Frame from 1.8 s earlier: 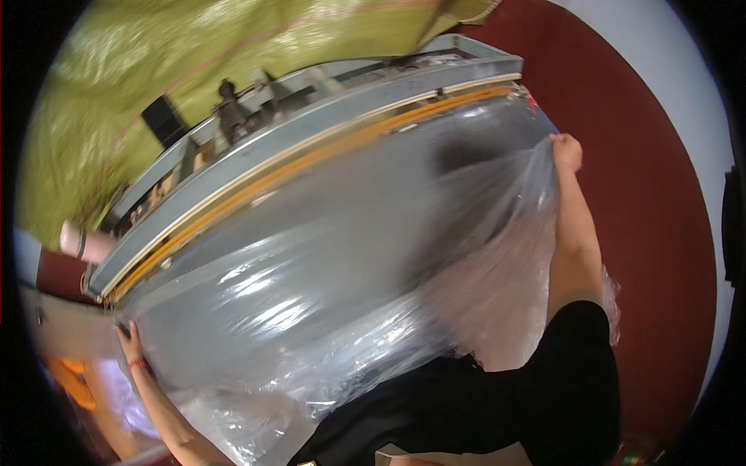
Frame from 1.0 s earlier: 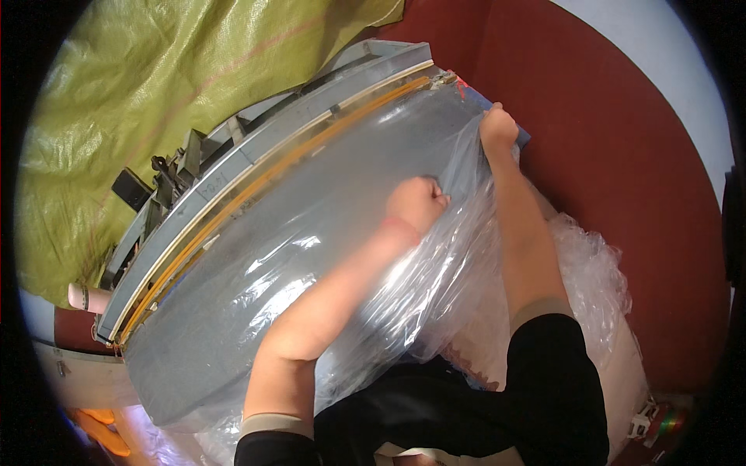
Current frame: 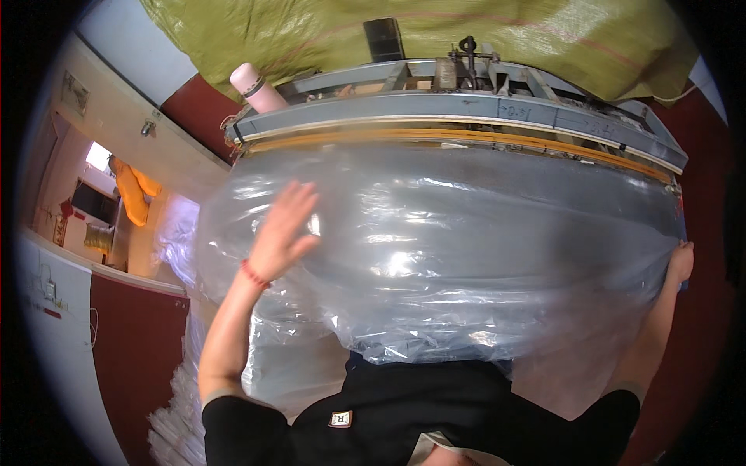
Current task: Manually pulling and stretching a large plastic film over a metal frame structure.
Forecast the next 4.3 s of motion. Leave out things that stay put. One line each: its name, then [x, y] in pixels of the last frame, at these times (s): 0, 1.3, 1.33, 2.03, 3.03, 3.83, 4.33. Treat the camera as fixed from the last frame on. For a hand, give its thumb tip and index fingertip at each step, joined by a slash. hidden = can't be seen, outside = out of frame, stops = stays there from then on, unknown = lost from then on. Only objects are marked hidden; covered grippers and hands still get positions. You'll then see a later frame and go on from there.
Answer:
large clear plastic film: [408, 274] [465, 258] [460, 254] [473, 237] [372, 294] [430, 312] [494, 289]
left hand: [301, 231]/[298, 199] [282, 148]/[289, 152] [277, 149]/[285, 155] [262, 148]/[267, 152] [245, 236]/[241, 226] [204, 228]/[207, 225] [243, 178]/[231, 171]
right hand: [684, 240]/[686, 246] [684, 218]/[682, 218] [676, 208]/[675, 209] [668, 182]/[668, 185] [325, 187]/[322, 161] [702, 262]/[701, 264] [682, 246]/[684, 251]

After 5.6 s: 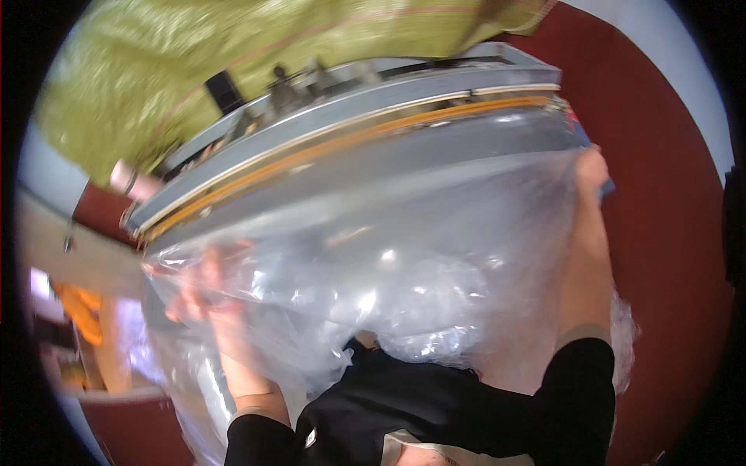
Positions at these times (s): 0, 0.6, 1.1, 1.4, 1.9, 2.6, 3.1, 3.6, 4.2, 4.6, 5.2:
large clear plastic film: [390, 274] [319, 313] [350, 295] [327, 306] [331, 307] [353, 260] [353, 252] [344, 273] [283, 337] [280, 343] [291, 297]
left hand: [166, 297]/[164, 264] [235, 361]/[233, 353] [241, 277]/[222, 248] [247, 319]/[223, 290] [212, 261]/[202, 258] [164, 234]/[167, 239] [158, 234]/[162, 238] [170, 240]/[178, 248] [225, 269]/[221, 267] [231, 256]/[216, 255] [174, 290]/[162, 281]
right hand: [590, 151]/[593, 153] [588, 146]/[594, 147] [587, 145]/[592, 147] [589, 146]/[595, 147] [628, 153]/[626, 153] [537, 103]/[538, 107] [541, 102]/[543, 102] [593, 138]/[597, 141] [260, 253]/[242, 239] [240, 254]/[236, 259] [567, 137]/[571, 140]

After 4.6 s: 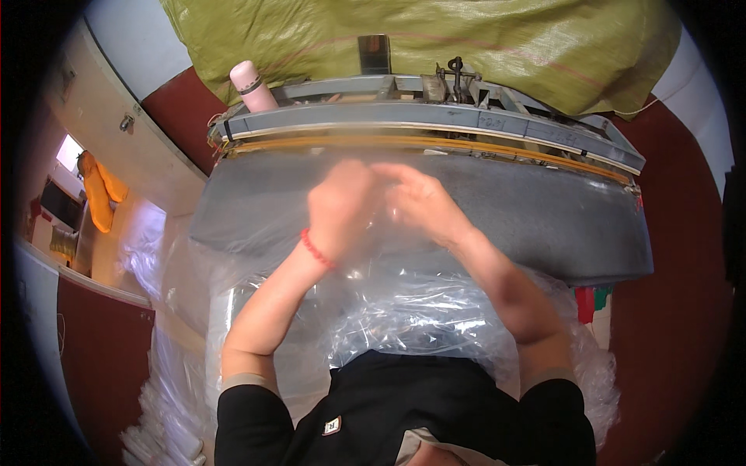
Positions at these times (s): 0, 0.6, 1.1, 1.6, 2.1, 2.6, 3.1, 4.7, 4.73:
large clear plastic film: [390, 291] [375, 259] [448, 268] [494, 299] [463, 292] [410, 269] [403, 274] [440, 243] [440, 242]
left hand: [379, 191]/[374, 182] [246, 204]/[236, 190] [278, 163]/[270, 158] [599, 298]/[600, 286] [286, 294]/[300, 280] [277, 227]/[273, 198] [299, 206]/[298, 195] [259, 151]/[258, 151] [261, 150]/[259, 150]
right hand: [390, 194]/[381, 196] [633, 220]/[635, 224] [638, 230]/[639, 229] [642, 228]/[640, 235] [643, 228]/[643, 231] [643, 228]/[643, 231] [644, 230]/[643, 232] [625, 177]/[627, 178] [625, 174]/[628, 175]

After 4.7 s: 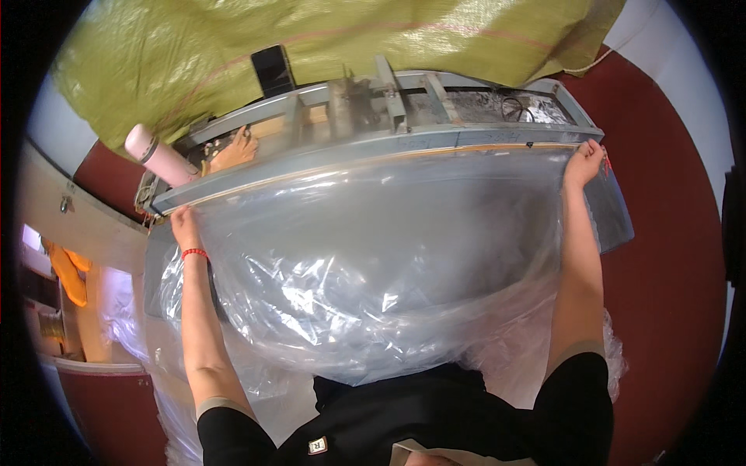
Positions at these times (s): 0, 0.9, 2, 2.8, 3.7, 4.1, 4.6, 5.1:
large clear plastic film: [385, 274] [350, 325] [355, 321] [362, 314] stops
left hand: [185, 209]/[184, 208] [209, 329]/[205, 313] [219, 336]/[219, 338] [262, 300]/[243, 271] [247, 284]/[238, 265] [242, 275]/[219, 256] [245, 281]/[229, 264] [254, 285]/[242, 261]
right hand: [586, 142]/[590, 142] [581, 218]/[583, 220] stops

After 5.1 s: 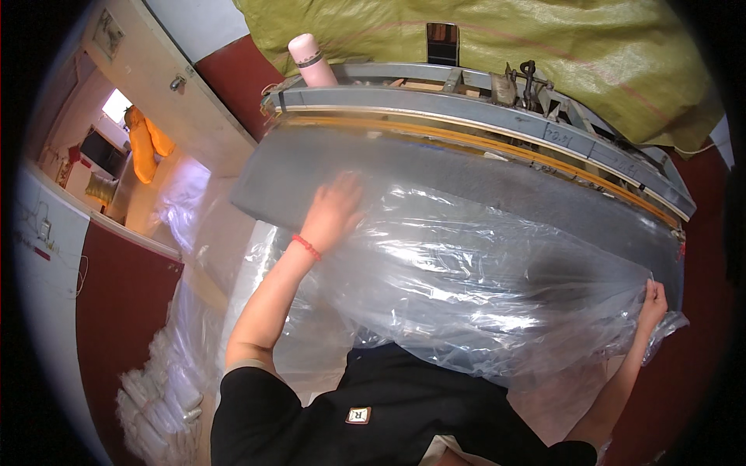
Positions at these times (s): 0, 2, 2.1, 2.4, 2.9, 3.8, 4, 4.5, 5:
large clear plastic film: [443, 280] [474, 252] [475, 253] [461, 258] [409, 291] [391, 270] [377, 243] [388, 250] [324, 275]
left hand: [361, 213]/[360, 187] [306, 134]/[305, 135] [311, 138]/[309, 139] [321, 177]/[317, 175] [425, 239]/[433, 226] [229, 204]/[230, 202] [251, 146]/[243, 147] [281, 157]/[268, 146] [244, 251]/[244, 247]
right hand: [652, 281]/[652, 284] [650, 204]/[649, 210] [652, 207]/[650, 212] [651, 257]/[650, 269] [551, 250]/[553, 230] [671, 242]/[668, 241] [677, 263]/[677, 265] [676, 268]/[680, 275] [692, 252]/[693, 255]

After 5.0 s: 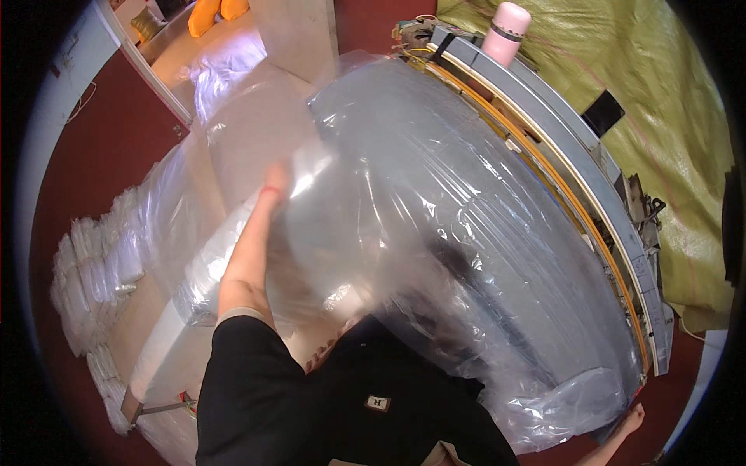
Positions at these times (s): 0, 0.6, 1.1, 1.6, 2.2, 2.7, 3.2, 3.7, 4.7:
large clear plastic film: [373, 239] [345, 237] [312, 288] [413, 257] [515, 317] [548, 365] [559, 387] [548, 368] [534, 362]
left hand: [289, 158]/[291, 154] [218, 147]/[220, 144] [374, 345]/[406, 238] [142, 71]/[144, 53] [340, 273]/[363, 253] [600, 307]/[620, 302] [622, 339]/[627, 335] [579, 317]/[574, 312] [441, 245]/[447, 250]
right hand: [641, 405]/[640, 407] [629, 268]/[629, 263] [407, 319]/[415, 308] [650, 214]/[659, 185] [610, 359]/[613, 351] [536, 445]/[537, 440] [620, 361]/[622, 345] [628, 349]/[625, 348] [621, 403]/[619, 406]

